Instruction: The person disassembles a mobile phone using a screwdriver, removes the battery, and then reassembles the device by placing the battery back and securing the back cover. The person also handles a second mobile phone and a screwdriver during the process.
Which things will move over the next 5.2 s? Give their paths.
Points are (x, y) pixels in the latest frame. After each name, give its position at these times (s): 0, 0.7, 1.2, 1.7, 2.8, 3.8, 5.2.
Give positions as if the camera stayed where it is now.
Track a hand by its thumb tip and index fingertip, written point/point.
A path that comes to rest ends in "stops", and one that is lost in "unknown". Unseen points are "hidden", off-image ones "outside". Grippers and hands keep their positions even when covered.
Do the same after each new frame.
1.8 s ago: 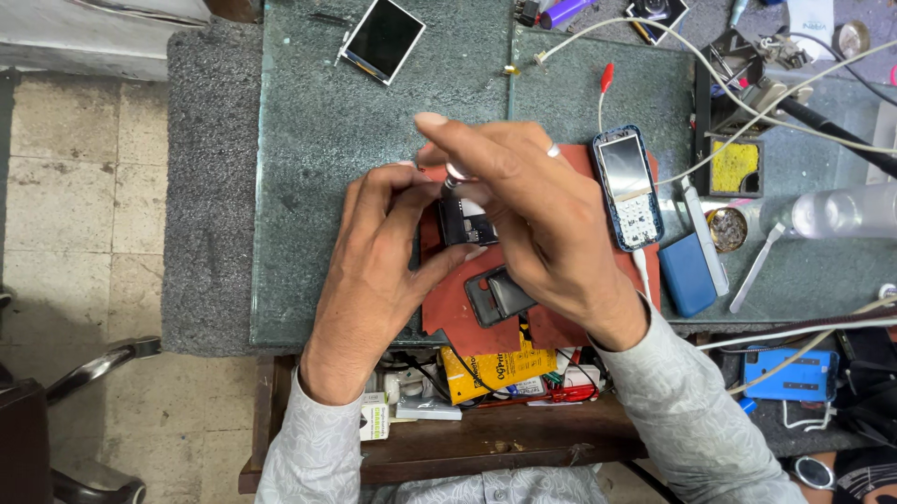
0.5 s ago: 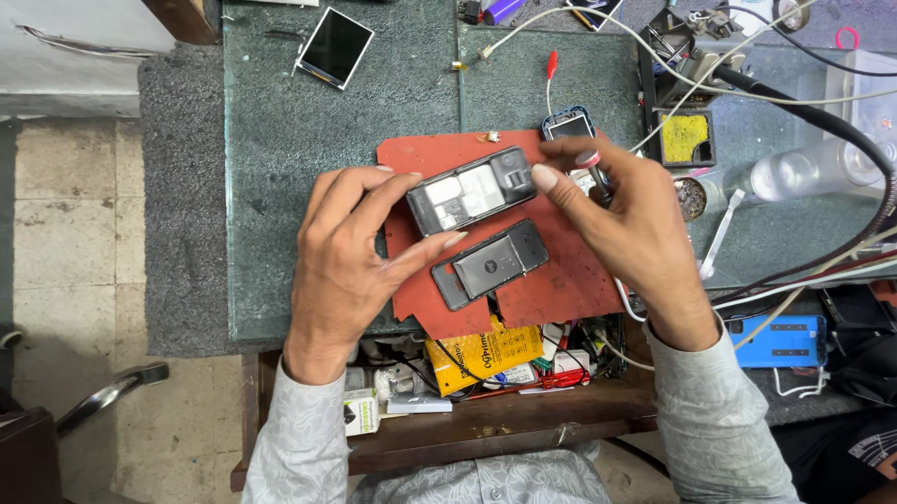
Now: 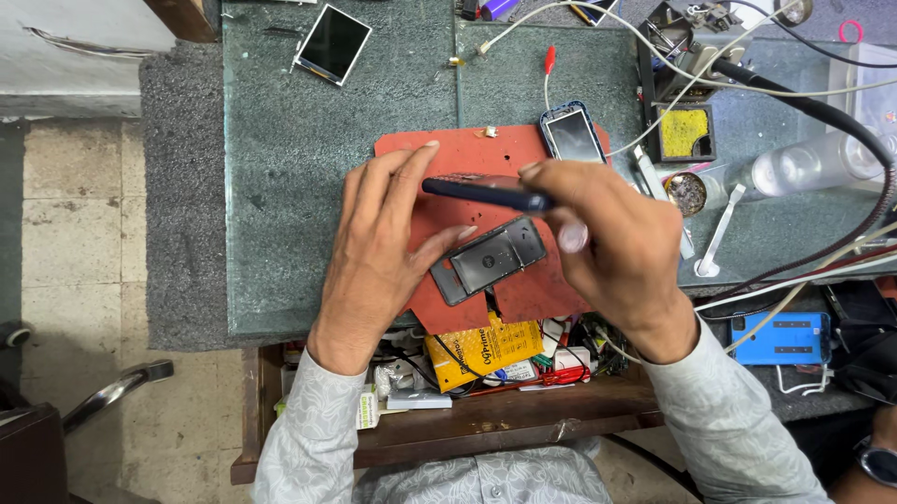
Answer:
black keypad phone with open back: (486, 195) (491, 197) (490, 198) (500, 188) (508, 196) (479, 173) (441, 177)
precision screwdriver with red cap: (569, 232) (550, 255) (546, 248) (581, 230) (592, 238) (587, 159) hidden
left hand: (463, 236)/(431, 144) (462, 236)/(435, 160) (459, 227)/(434, 161) (435, 208)/(417, 176) (432, 203)/(422, 191) (449, 219)/(419, 161) (413, 190)/(412, 175)
right hand: (541, 201)/(537, 172) (543, 217)/(520, 191) (546, 223)/(516, 191) (536, 203)/(546, 173) (537, 210)/(552, 184) (520, 167)/(519, 139) unknown

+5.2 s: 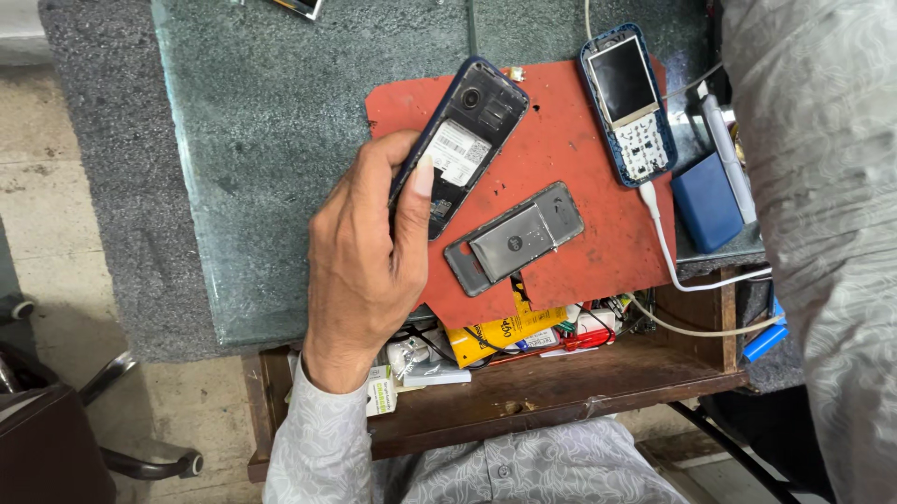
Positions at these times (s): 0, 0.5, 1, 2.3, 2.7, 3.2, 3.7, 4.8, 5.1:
black keypad phone with open back: (458, 148) (457, 159) (481, 211) (437, 158) (449, 148) (445, 143) (453, 151) stops
precision screwdriver with red cap: hidden hidden (759, 153) (539, 154) (531, 138) (526, 183) (542, 157) (661, 201) (686, 216)
left hand: (424, 168)/(422, 146) (422, 172)/(419, 153) (440, 185)/(437, 168) (411, 154)/(395, 109) (485, 200)/(467, 179) (478, 190)/(454, 193) (474, 178)/(441, 184) (568, 228)/(568, 210) (518, 210)/(519, 197)

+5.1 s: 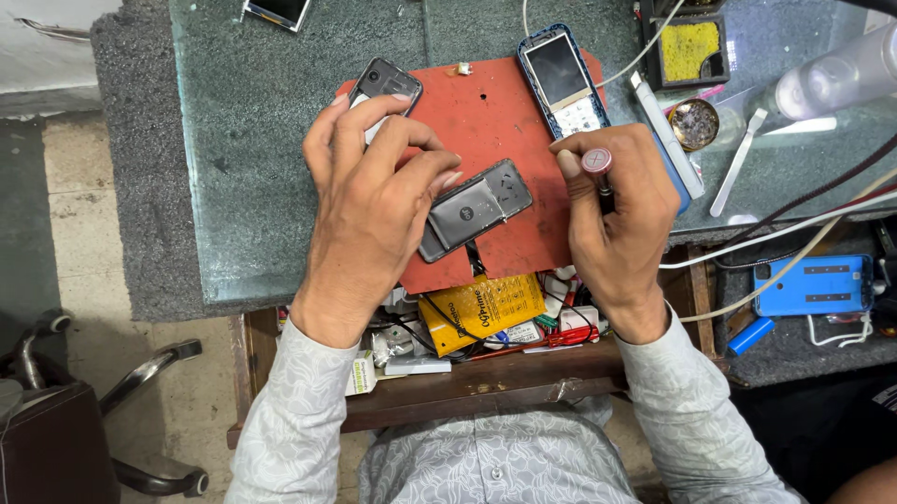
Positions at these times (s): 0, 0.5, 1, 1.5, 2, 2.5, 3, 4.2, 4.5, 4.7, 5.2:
black keypad phone with open back: (371, 112) (371, 112) (371, 112) (371, 112) (371, 112) (380, 114) (381, 87) (377, 74) (381, 73) (379, 73) (363, 61)
precision screwdriver with red cap: (601, 178) (600, 187) (634, 200) (642, 209) (648, 219) (648, 241) (622, 241) (586, 73) (575, 80) (570, 92) (546, 104)
left hand: (453, 179)/(451, 166) (455, 178)/(451, 174) (515, 197)/(508, 181) (497, 192)/(502, 186) (489, 160)/(481, 136) (412, 145)/(350, 73) (417, 97)/(363, 49) (395, 68)/(366, 21) (397, 63)/(366, 14) (353, 45)/(360, 12) (286, 42)/outside
right hand: (566, 150)/(569, 151) (568, 154)/(571, 150) (605, 167)/(590, 155) (614, 181)/(596, 159) (622, 193)/(603, 161) (656, 232)/(616, 177) (669, 227)/(613, 206) (559, 80)/(573, 18) (550, 96)/(562, 47) (552, 106)/(562, 53) (533, 122)/(548, 100)

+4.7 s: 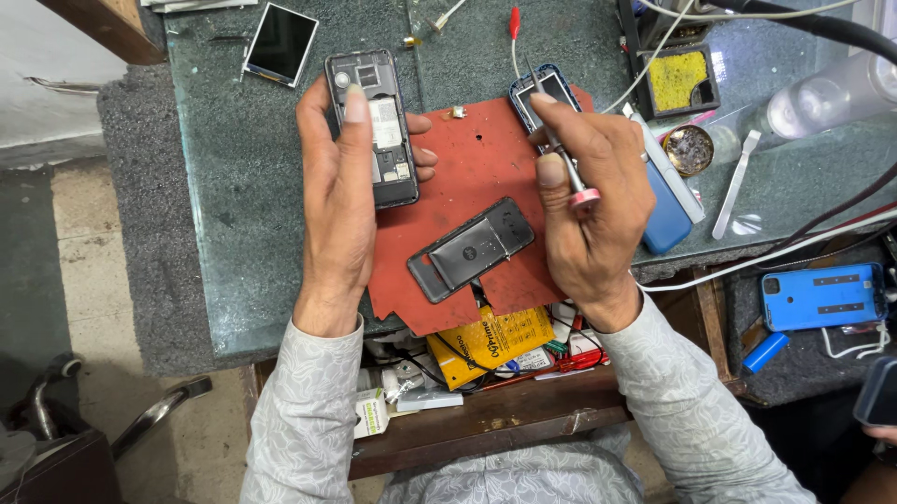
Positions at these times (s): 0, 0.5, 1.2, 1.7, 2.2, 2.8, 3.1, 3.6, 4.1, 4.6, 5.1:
black keypad phone with open back: (374, 130) (358, 120) (361, 125) (358, 124) (359, 129) (377, 129) (417, 149) (379, 207) (499, 441) stops
precision screwdriver with red cap: (556, 147) (534, 159) (492, 167) (538, 145) (530, 157) (529, 147) (523, 153) stops
left hand: (348, 105)/(354, 70) (285, 107)/(333, 50) (309, 106)/(374, 82) (304, 109)/(376, 89) (307, 108)/(379, 93) (335, 116)/(380, 80) (384, 125)/(404, 84) (361, 216)/(292, 132) (441, 412)/(462, 389) (463, 417)/(478, 380) (462, 416)/(474, 376)
right hand: (541, 153)/(548, 105) (524, 167)/(537, 148) (498, 176)/(508, 159) (526, 151)/(547, 150) (520, 155)/(534, 145) (512, 159)/(524, 148) (489, 173)/(503, 135) (446, 281)/(472, 191) (522, 401)/(505, 381) (531, 403)/(512, 388) (529, 409)/(505, 378)

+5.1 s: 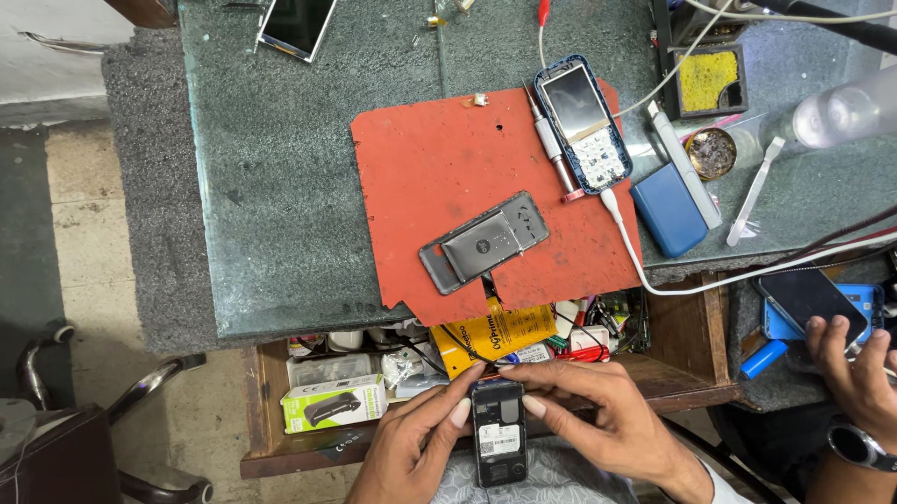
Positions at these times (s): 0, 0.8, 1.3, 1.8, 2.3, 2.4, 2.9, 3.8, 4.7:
black keypad phone with open back: (499, 434) (506, 434) (514, 447) (514, 454) (509, 447) (510, 446) (511, 449) (513, 462) (514, 461)
left hand: (464, 406)/(477, 366) (477, 410)/(486, 360) (485, 429)/(494, 377) (492, 433)/(495, 394) (484, 429)/(490, 388) (481, 430)/(488, 388) (482, 434)/(491, 390) (488, 441)/(492, 413) (487, 434)/(489, 409)
right hand: (533, 403)/(510, 370) (548, 391)/(511, 365) (561, 403)/(526, 384) (544, 416)/(502, 389) (545, 408)/(514, 386) (543, 410)/(514, 387) (553, 415)/(509, 388) (557, 431)/(550, 419) (541, 432)/(538, 413)

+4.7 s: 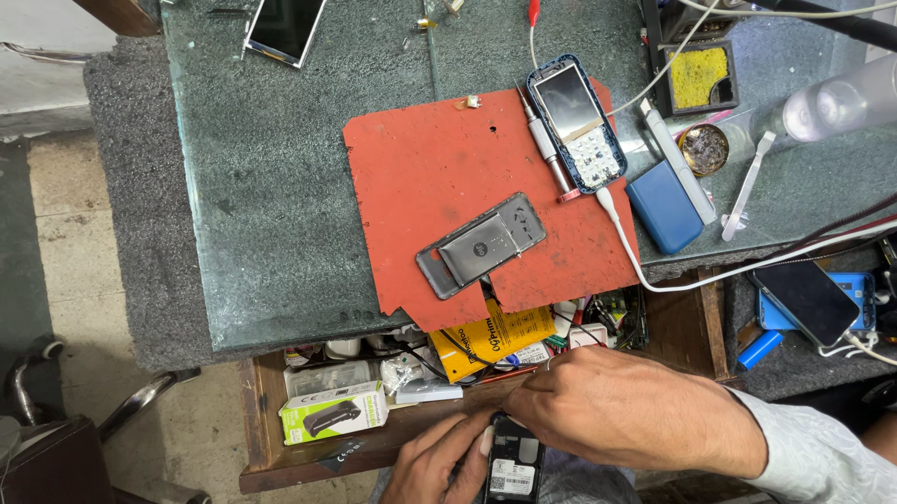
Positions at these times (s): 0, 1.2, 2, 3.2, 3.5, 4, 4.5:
black keypad phone with open back: (514, 465) (514, 469) (502, 454) (467, 451) stops
left hand: (487, 438)/(488, 412) (486, 439)/(493, 421) (464, 415)/(479, 379) (425, 411)/(447, 395) (426, 405)/(449, 392) (422, 406)/(450, 393) (414, 406)/(443, 392)
right hand: (541, 436)/(537, 417) (521, 435)/(478, 397) (511, 407)/(497, 392) (483, 425)/(474, 414) (485, 422)/(468, 410) (483, 424)/(465, 406) (486, 431)/(465, 405)

